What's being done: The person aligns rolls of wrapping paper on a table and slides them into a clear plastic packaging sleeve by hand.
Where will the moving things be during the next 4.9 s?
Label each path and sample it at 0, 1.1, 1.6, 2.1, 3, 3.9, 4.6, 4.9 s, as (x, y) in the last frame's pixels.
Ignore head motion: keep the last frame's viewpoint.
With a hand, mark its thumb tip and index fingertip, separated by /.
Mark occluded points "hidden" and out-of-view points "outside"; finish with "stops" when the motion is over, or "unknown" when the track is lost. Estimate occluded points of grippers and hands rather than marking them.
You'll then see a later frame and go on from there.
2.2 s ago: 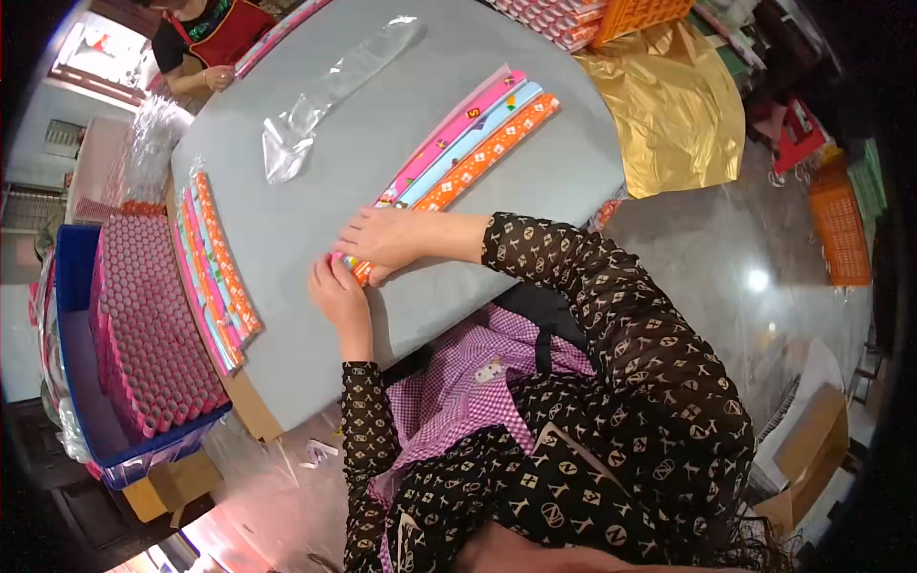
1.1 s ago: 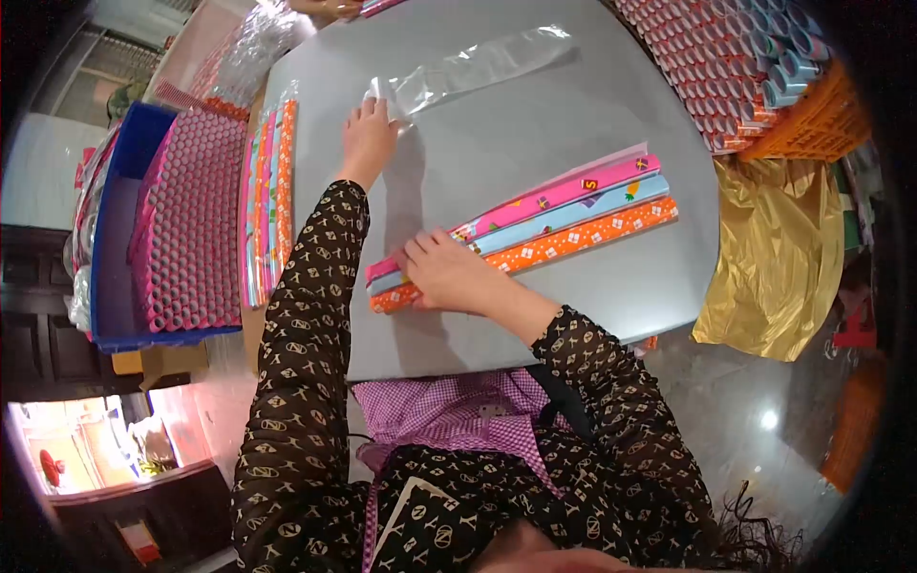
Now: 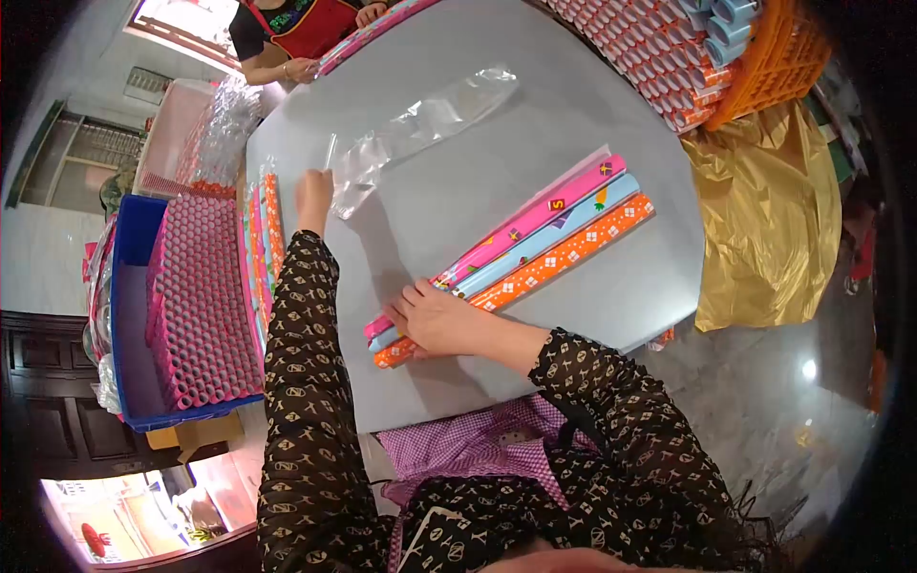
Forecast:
bundle of three wrapping paper rolls: (504, 262) (495, 275) (487, 275) (483, 277) (486, 276) (483, 283) (494, 281) (494, 277)
clear plastic sleeve: (415, 129) (252, 256) (288, 361) (311, 360) (312, 381) (274, 420) (308, 381) (301, 383)
left hand: (329, 171)/(322, 180) (288, 309)/(286, 297) (351, 389)/(347, 374) (307, 318)/(300, 310) (285, 319)/(287, 321) (299, 359)/(303, 367) (374, 305)/(368, 317) (363, 308)/(367, 312)
right hand: (417, 353)/(395, 306) (420, 349)/(393, 308) (419, 350)/(389, 312) (418, 350)/(387, 310) (420, 351)/(390, 311) (410, 334)/(382, 302) (414, 337)/(373, 304) (413, 334)/(370, 306)

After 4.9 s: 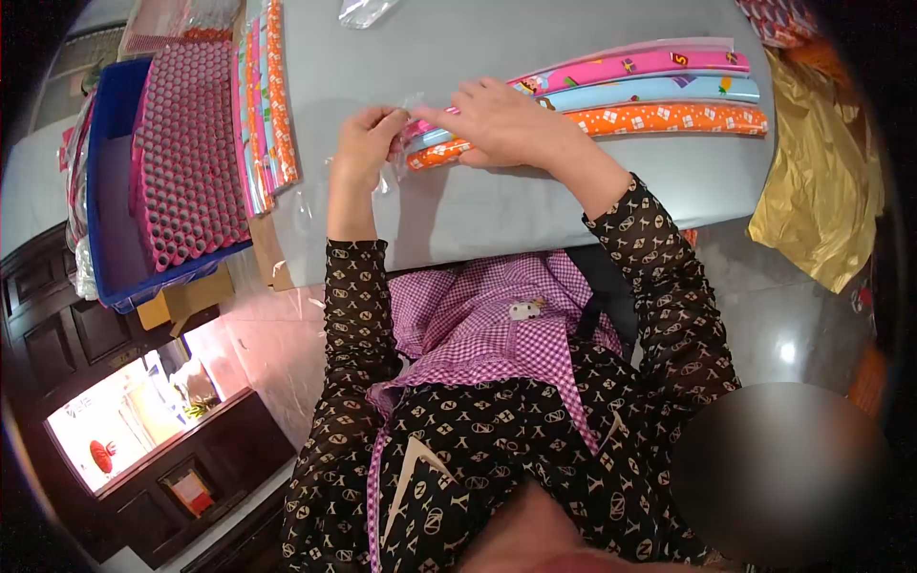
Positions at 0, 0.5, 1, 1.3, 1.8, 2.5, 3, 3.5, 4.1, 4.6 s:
bundle of three wrapping paper rolls: (585, 99) (582, 100) (583, 98) (584, 101) (587, 105) (588, 111) (574, 107) (542, 134) (553, 124) (551, 129)
clear plastic sleeve: (324, 193) (324, 185) (327, 181) (330, 182) (327, 183) (319, 202) (289, 231) (319, 208) (329, 219) (326, 220)
left hand: (405, 112)/(409, 119) (392, 112)/(395, 113) (401, 108)/(400, 107) (402, 112)/(403, 113) (382, 113)/(375, 116) (367, 152)/(363, 157) (317, 190)/(314, 200) (385, 171)/(383, 171) (404, 181)/(405, 177) (406, 172)/(399, 173)
right hand: (468, 149)/(419, 107) (472, 150)/(432, 111) (473, 154)/(422, 109) (475, 155)/(431, 115) (473, 159)/(437, 122) (476, 158)/(416, 134) (469, 152)/(437, 115) (460, 180)/(416, 146) (464, 170)/(429, 135) (460, 170)/(429, 138)

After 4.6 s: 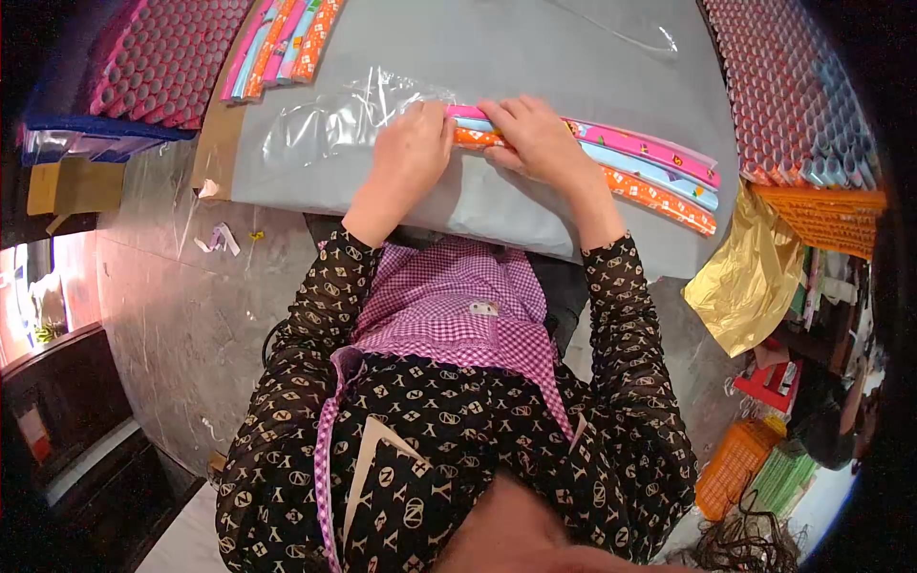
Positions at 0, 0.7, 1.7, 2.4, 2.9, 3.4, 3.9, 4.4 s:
clear plastic sleeve: (332, 126) (335, 127) (342, 132) (348, 130) (351, 126) (353, 122) (359, 117) (372, 119)
left hand: (449, 122)/(436, 120) (425, 156)/(444, 89) (469, 159)/(471, 112) (469, 167)/(476, 115) (486, 171)/(496, 112) (462, 171)/(482, 102) (476, 164)/(489, 112) (500, 170)/(510, 116)
right hand: (494, 147)/(484, 106) (492, 148)/(486, 112) (496, 167)/(497, 99) (644, 203)/(651, 147) (646, 206)/(653, 155) (652, 213)/(660, 165) stops

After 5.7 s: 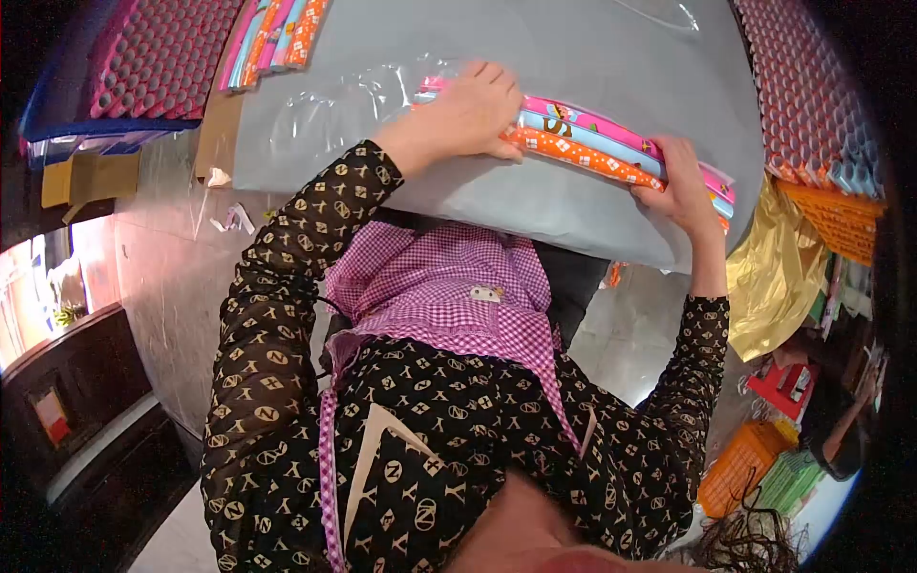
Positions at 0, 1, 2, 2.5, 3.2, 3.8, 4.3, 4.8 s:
bundle of three wrapping paper rolls: (587, 139) (550, 119) (537, 127) (532, 129) (510, 119) (518, 130) (515, 129) (490, 124)
clear plastic sleeve: (365, 106) (400, 93) (379, 108) (373, 111) (424, 111) (475, 122) (480, 121) (437, 112)
left hand: (514, 151)/(509, 101) (581, 168)/(572, 120) (551, 185)/(560, 107) (551, 184)/(552, 114) (600, 179)/(595, 130) (630, 199)/(637, 149) (614, 201)/(627, 147) (605, 208)/(627, 137)
right hand: (644, 187)/(651, 138) (603, 166)/(611, 117) (670, 222)/(688, 156) (678, 224)/(700, 166) (661, 191)/(675, 137) (646, 200)/(667, 145) (659, 190)/(673, 155) (655, 188)/(670, 148)

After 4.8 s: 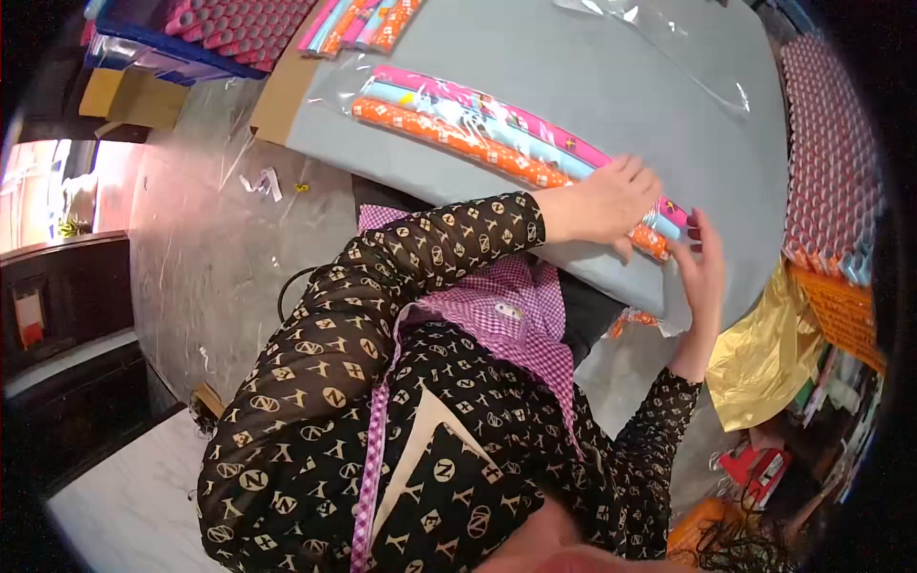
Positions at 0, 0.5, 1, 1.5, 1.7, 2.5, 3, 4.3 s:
bundle of three wrapping paper rolls: (533, 149) (534, 156) (523, 146) (519, 143) (516, 142) (509, 136) (500, 138) (483, 134)
clear plastic sleeve: (487, 125) (506, 141) (483, 127) (474, 121) (472, 119) (462, 119) (451, 121) (462, 125)
left hand: (622, 252)/(657, 189) (557, 212)/(587, 142) (556, 210)/(583, 135) (556, 210)/(577, 138) (556, 210)/(577, 137) (553, 211)/(570, 144) (562, 216)/(575, 152) (585, 230)/(592, 177)
right hand: (672, 243)/(694, 209) (664, 265)/(691, 212) (657, 263)/(684, 211) (657, 261)/(678, 216) (663, 259)/(680, 217) (671, 237)/(686, 210) (665, 233)/(677, 206) (645, 227)/(652, 202)

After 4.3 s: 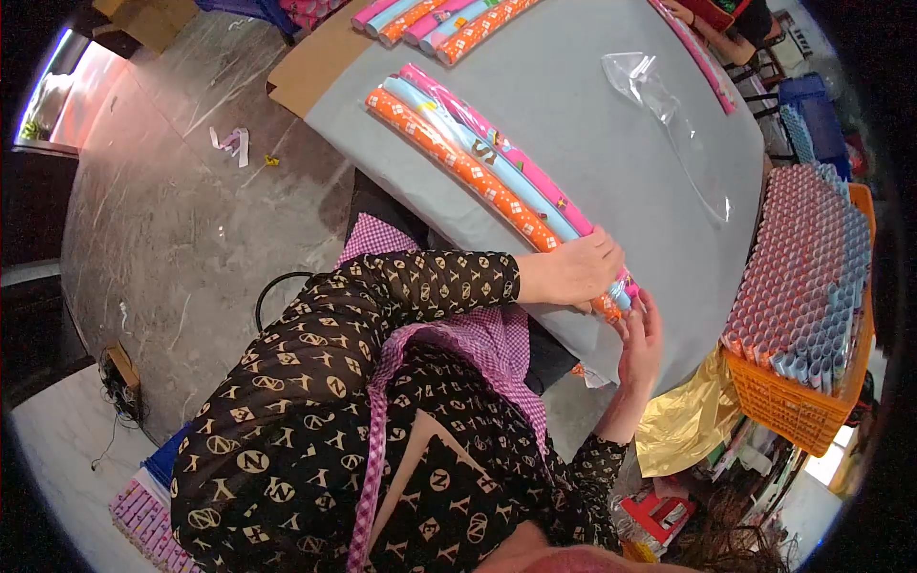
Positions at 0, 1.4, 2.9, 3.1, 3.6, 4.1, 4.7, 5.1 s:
bundle of three wrapping paper rolls: (519, 186) (531, 202) (544, 210) (545, 209) (545, 209) (539, 206) (519, 195) (511, 189)
clear plastic sleeve: (504, 172) (531, 202) (548, 215) (560, 227) (561, 227) (556, 223) (537, 212) (529, 206)
left hand: (584, 299)/(607, 260) (580, 308)/(629, 258) (532, 256)/(572, 188) (532, 255)/(571, 191) (531, 258)/(572, 191) (533, 260)/(570, 186) stops
right hand: (635, 309)/(640, 288) (617, 302)/(637, 291) (635, 314)/(644, 305) (651, 332)/(660, 324) (648, 332)/(657, 322) (643, 329)/(652, 313) (658, 340)/(666, 330) (648, 339)/(652, 331)

